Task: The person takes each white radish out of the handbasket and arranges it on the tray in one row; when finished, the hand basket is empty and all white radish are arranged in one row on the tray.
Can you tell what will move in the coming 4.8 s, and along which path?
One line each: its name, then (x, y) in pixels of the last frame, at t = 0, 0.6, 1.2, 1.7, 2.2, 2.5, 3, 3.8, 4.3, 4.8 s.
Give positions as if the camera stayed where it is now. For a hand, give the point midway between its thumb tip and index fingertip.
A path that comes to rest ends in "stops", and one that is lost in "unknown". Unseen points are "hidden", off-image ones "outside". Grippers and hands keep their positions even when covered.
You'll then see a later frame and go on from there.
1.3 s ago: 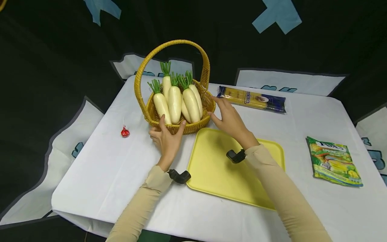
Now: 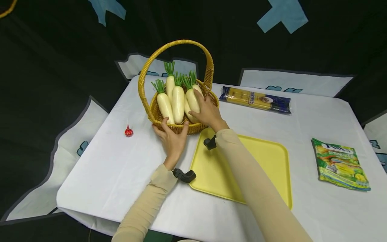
white radish with green top: (193, 104) (193, 103) (193, 104) (195, 102) (199, 99) (204, 100) (216, 129) (207, 159) (202, 162) (204, 165)
right hand: (186, 101) (186, 101) (187, 99) (191, 96) (196, 93) (203, 94) (217, 124) (204, 151) (203, 155) (203, 146)

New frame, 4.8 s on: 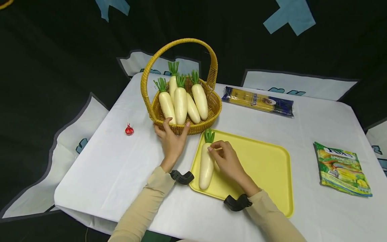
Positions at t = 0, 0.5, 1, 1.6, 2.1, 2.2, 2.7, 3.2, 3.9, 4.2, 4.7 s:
right hand: (205, 147) (206, 129) (186, 109) (181, 103) (177, 101) (177, 101) (176, 102) (177, 102) (178, 103) (179, 101) (179, 98)

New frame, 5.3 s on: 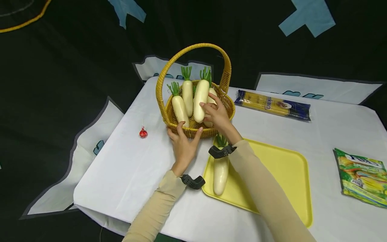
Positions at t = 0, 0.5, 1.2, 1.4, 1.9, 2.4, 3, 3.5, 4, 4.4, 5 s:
white radish with green top: (201, 101) (232, 135) (233, 175) (229, 178) stops
right hand: (200, 98) (231, 131) (231, 170) (230, 172) (230, 174) (227, 156) (219, 107) (207, 97) (204, 101) (205, 103) (206, 105)

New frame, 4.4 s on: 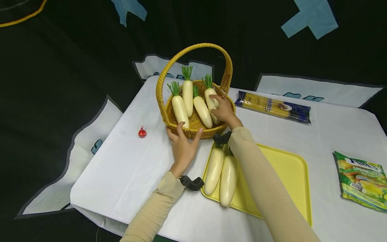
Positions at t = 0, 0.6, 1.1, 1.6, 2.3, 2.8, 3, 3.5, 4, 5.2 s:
white radish with green top: (212, 105) (212, 104) (212, 104) (213, 101) (254, 150) (249, 179) (244, 183) stops
right hand: (206, 103) (206, 106) (206, 101) (212, 98) (254, 147) (246, 177) (243, 177) (244, 175) (251, 151) (192, 111)

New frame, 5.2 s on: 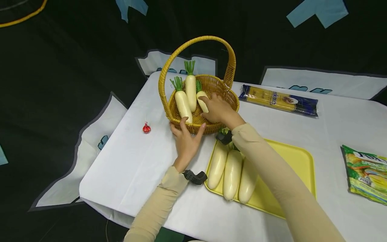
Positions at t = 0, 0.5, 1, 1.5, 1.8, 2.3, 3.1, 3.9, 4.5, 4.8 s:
white radish with green top: (204, 104) (204, 104) (204, 104) (205, 105) (206, 106) (208, 101) (259, 140) (268, 177) stops
right hand: (195, 107) (197, 107) (197, 108) (199, 108) (199, 107) (205, 97) (258, 135) (263, 175) (258, 175) (255, 175)

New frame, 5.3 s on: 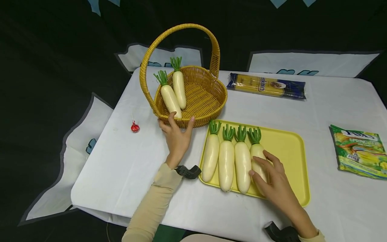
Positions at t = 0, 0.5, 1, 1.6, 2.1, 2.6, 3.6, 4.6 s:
white radish with green top: (171, 101) (171, 101) (171, 101) (171, 101) (171, 101) (169, 100) (174, 100) (199, 90)
right hand: (247, 165) (252, 152) (229, 119) (183, 91) (165, 90) (161, 101) (167, 95) (198, 82)

